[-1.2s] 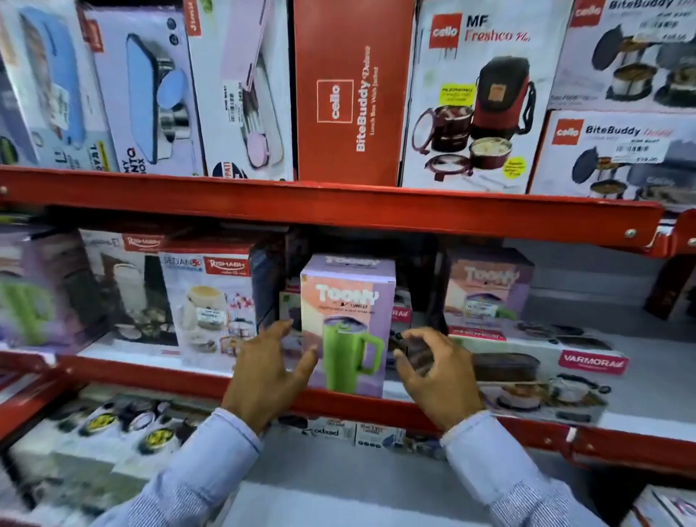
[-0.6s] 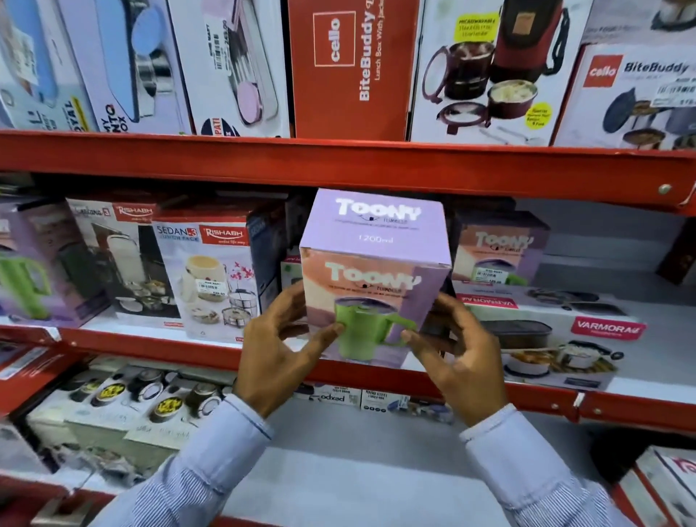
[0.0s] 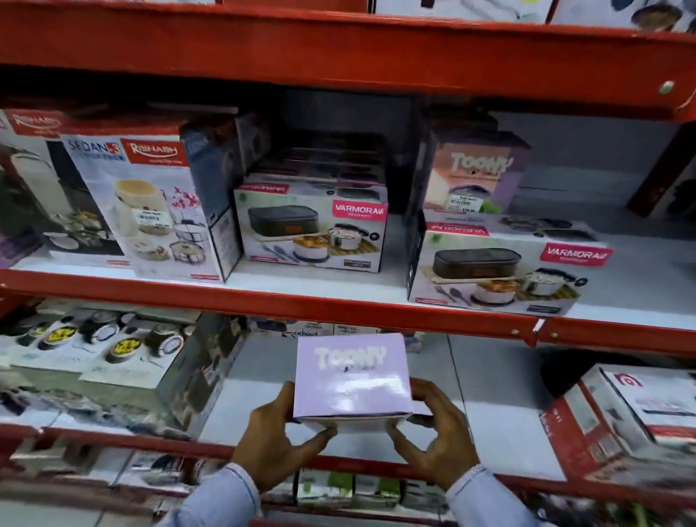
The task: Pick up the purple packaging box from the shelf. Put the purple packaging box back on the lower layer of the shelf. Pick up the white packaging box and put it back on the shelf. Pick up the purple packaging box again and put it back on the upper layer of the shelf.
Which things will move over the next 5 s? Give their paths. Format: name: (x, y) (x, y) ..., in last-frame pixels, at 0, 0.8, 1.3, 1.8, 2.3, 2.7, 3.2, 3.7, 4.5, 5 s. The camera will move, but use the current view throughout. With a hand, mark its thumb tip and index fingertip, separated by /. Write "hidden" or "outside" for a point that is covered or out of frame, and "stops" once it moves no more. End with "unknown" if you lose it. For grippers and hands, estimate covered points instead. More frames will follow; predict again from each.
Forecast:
purple Toony tumbler box: (352, 386) (369, 368) (369, 368) (369, 368) (369, 368) (369, 368) (369, 368) (375, 385) (530, 219) (482, 233)
white Varmora lunchbox carton: (506, 266) (506, 266) (541, 235) (361, 227) (300, 249) stops
left hand: (337, 433)/(324, 378) (366, 317)/(366, 293) (438, 252)/(419, 214) (284, 244)/(267, 219) (233, 266)/(216, 248) (230, 264)/(213, 243) (336, 431)/(314, 380) (361, 427)/(339, 375) (484, 270)/(451, 203) (471, 239)/(447, 220)
right hand: (390, 423)/(394, 382) (528, 335)/(542, 317) (602, 267)/(623, 246) (439, 270)/(454, 240) (372, 278)/(383, 251) (380, 281)/(388, 252) (406, 431)/(403, 384) (406, 423)/(418, 375) (577, 271)/(581, 236) (524, 237)/(527, 212)

